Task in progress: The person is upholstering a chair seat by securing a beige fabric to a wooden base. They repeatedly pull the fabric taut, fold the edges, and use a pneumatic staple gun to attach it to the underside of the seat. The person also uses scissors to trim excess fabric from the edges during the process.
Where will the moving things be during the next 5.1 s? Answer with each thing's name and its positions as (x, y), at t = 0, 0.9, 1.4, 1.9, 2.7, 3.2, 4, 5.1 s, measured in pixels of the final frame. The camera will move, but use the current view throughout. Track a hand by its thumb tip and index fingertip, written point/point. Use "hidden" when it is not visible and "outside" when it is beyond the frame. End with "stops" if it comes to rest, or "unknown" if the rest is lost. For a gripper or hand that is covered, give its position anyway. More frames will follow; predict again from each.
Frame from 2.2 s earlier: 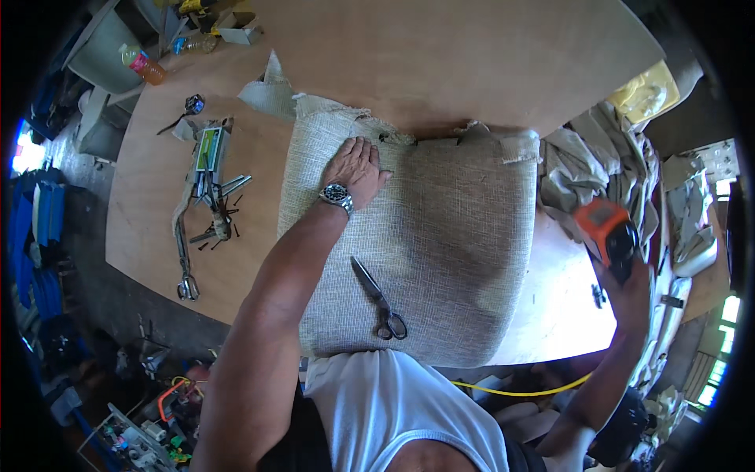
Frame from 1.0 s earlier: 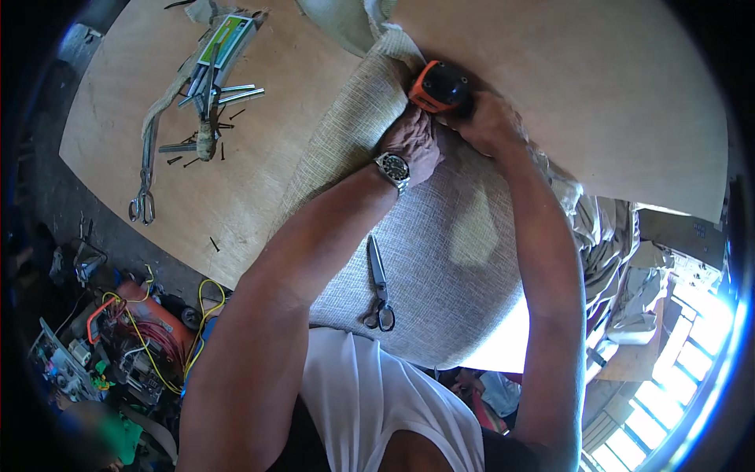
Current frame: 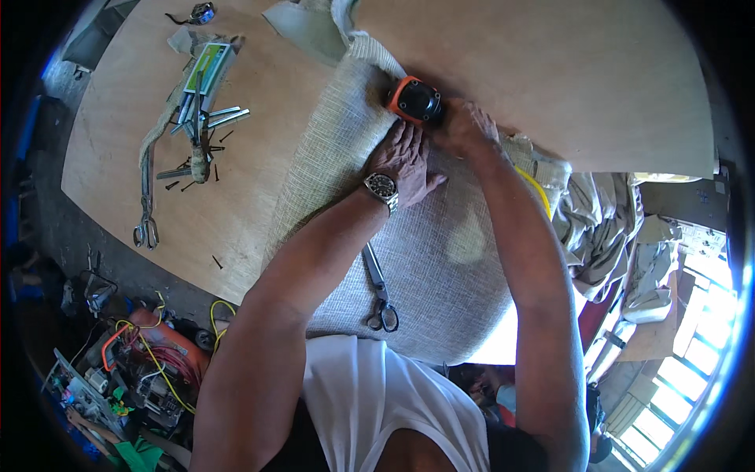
orange pneumatic staple gun: (419, 103) (459, 96) (431, 115) (427, 109) (512, 144) (426, 148) (421, 268) (374, 133)
chair seat with beige fabric and plywood back: (410, 224) (410, 224) (410, 224) (410, 224) (421, 213) (417, 215) (418, 230) (421, 230)
left hand: (440, 172)/(420, 130) (444, 176)/(427, 138) (444, 178)/(428, 137) (441, 175)/(424, 134) (376, 80)/(350, 30) (347, 61)/(331, 37) (370, 66)/(355, 58) (327, 77)/(315, 71)
right hand: (420, 126)/(435, 113) (452, 124)/(468, 106) (438, 134)/(447, 117) (436, 134)/(447, 110) (506, 147)/(495, 141) (461, 127)/(433, 137) (456, 269)/(429, 255) (412, 112)/(390, 114)

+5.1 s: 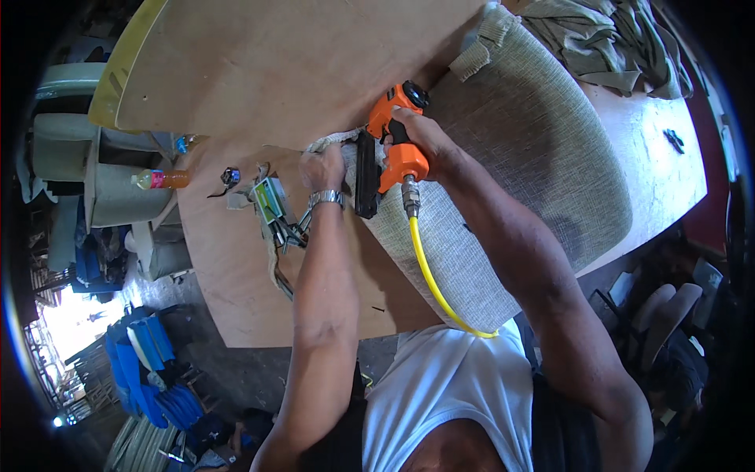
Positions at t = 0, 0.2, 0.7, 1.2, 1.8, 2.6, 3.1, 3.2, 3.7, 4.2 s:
orange pneumatic staple gun: (392, 144) (395, 144) (432, 149) (402, 146) (401, 151) (407, 150) (399, 148) (398, 147) (399, 148) (406, 143)
chair seat with beige fabric and plywood back: (490, 171) (488, 163) (495, 161) (485, 150) (434, 137) (478, 148) (467, 148) (472, 150) (474, 153) (468, 160)
left hand: (335, 142)/(328, 144) (341, 138)/(330, 141) (347, 135)/(333, 137) (321, 141)/(326, 125) (235, 122)/(247, 107) (347, 140)/(336, 134) (346, 137)/(343, 120) (347, 136)/(344, 119) (347, 134)/(344, 119) (344, 132)/(338, 130)
right hand: (394, 110)/(388, 123) (399, 111)/(395, 123) (443, 104)/(430, 130) (404, 106)/(400, 132) (403, 109)/(396, 136) (422, 102)/(403, 137) (416, 105)/(400, 129) (414, 105)/(400, 131) (415, 99)/(401, 125) (418, 95)/(404, 122)

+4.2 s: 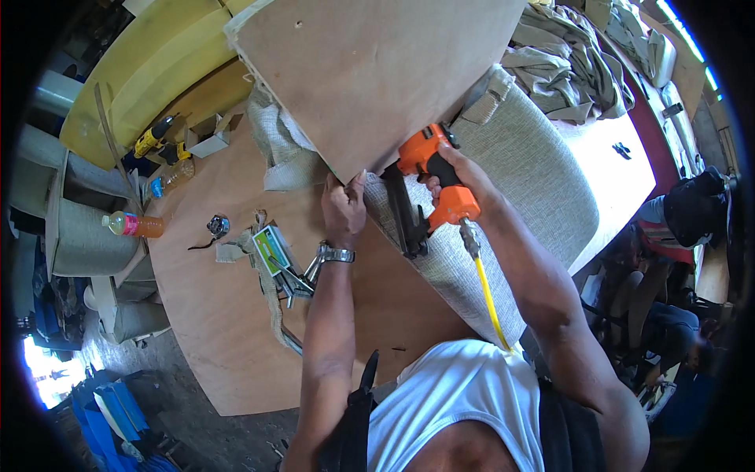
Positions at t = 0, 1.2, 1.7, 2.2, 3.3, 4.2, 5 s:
orange pneumatic staple gun: (429, 184) (510, 234) (607, 275) (615, 244) (614, 181) (404, 131) (409, 134)
chair seat with beige fabric and plywood back: (486, 195) (496, 199) (501, 210) (471, 220) (466, 215) (461, 219) (452, 223)
left hand: (363, 176)/(353, 175) (374, 240)/(351, 222) (503, 321)/(502, 310) (399, 315)/(396, 312) (380, 184)/(333, 178) (382, 166)/(344, 165) (383, 177)/(342, 167)
right hand: (442, 140)/(424, 165) (515, 189)/(496, 209) (608, 264)/(601, 267) (607, 254)/(604, 245) (609, 203)/(611, 186) (430, 141)/(425, 119) (427, 149)/(428, 129)

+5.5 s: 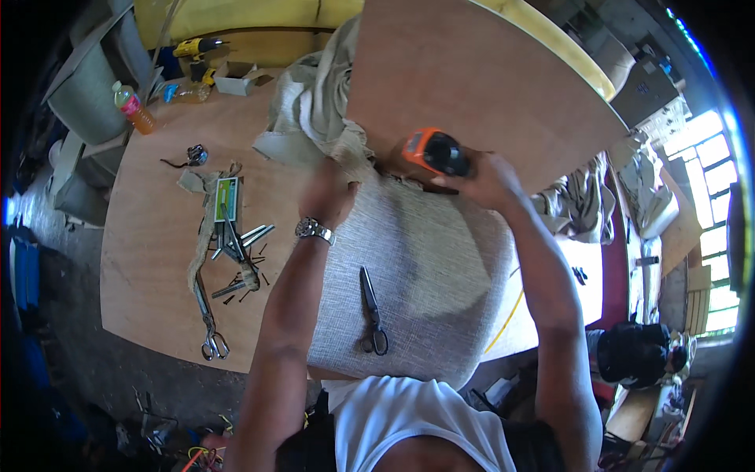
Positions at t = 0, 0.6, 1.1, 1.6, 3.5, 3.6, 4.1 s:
orange pneumatic staple gun: (439, 158) (518, 374) (522, 329) (526, 316) stops
black-handled scissors: (373, 313) (373, 313) (373, 313) (373, 313) (441, 336) (492, 288) (500, 264)
chair seat with beige fabric and plywood back: (407, 260) (401, 257) (378, 253) (373, 257) (407, 268) stops
left hand: (355, 185)/(329, 161) (351, 180)/(330, 150) (295, 269)/(265, 245) (330, 367)/(335, 365) (405, 387)/(405, 364) (425, 366)/(422, 339) (440, 240)/(434, 217)
right hand: (441, 187)/(457, 168) (513, 372)/(512, 370) (509, 341)/(523, 325) (519, 277)/(526, 270) (440, 358)/(435, 348) (481, 311)/(481, 304) (482, 290)/(486, 290)

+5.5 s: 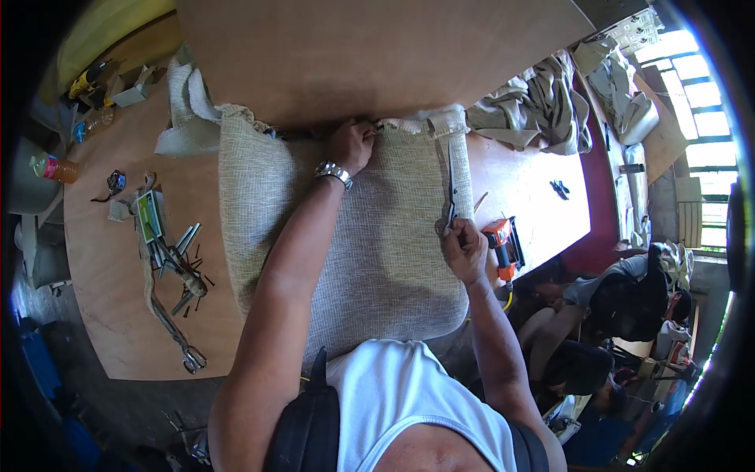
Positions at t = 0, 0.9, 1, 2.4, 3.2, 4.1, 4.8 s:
black-handled scissors: (451, 198) (402, 174) (403, 172) (438, 174) (440, 171) (495, 227) (476, 225)
left hand: (373, 136)/(372, 126) (373, 134)/(370, 128) (374, 134)/(370, 128) (381, 133)/(374, 112) (410, 151)/(414, 143) (390, 167)/(382, 162) (366, 168)/(358, 142)
right hand: (447, 229)/(452, 229) (410, 174)/(405, 191) (410, 172)/(405, 190) (451, 188)/(441, 208) (449, 175)/(445, 198) (486, 243)/(483, 247) (385, 200)/(378, 174)

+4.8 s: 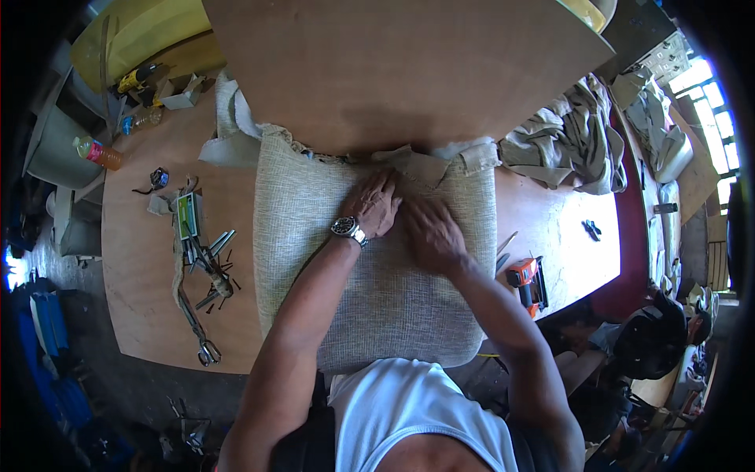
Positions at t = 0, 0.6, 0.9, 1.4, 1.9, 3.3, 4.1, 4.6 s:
orange pneumatic staple gun: (528, 284) (528, 284) (528, 284) (528, 284) (528, 284) (528, 282) (513, 156) (416, 140)
left hand: (398, 198)/(392, 171) (401, 196)/(397, 172) (417, 197)/(399, 172) (410, 208)/(403, 184) (394, 201)/(392, 186) (410, 182)/(386, 163) (425, 177)/(396, 155) (431, 177)/(410, 159)
right hand: (411, 231)/(408, 205) (418, 163)/(415, 149) (415, 163)/(412, 152) (403, 196)/(402, 187) (409, 201)/(407, 178) (516, 295)/(529, 286) (518, 185)/(521, 160) (427, 159)/(422, 132)

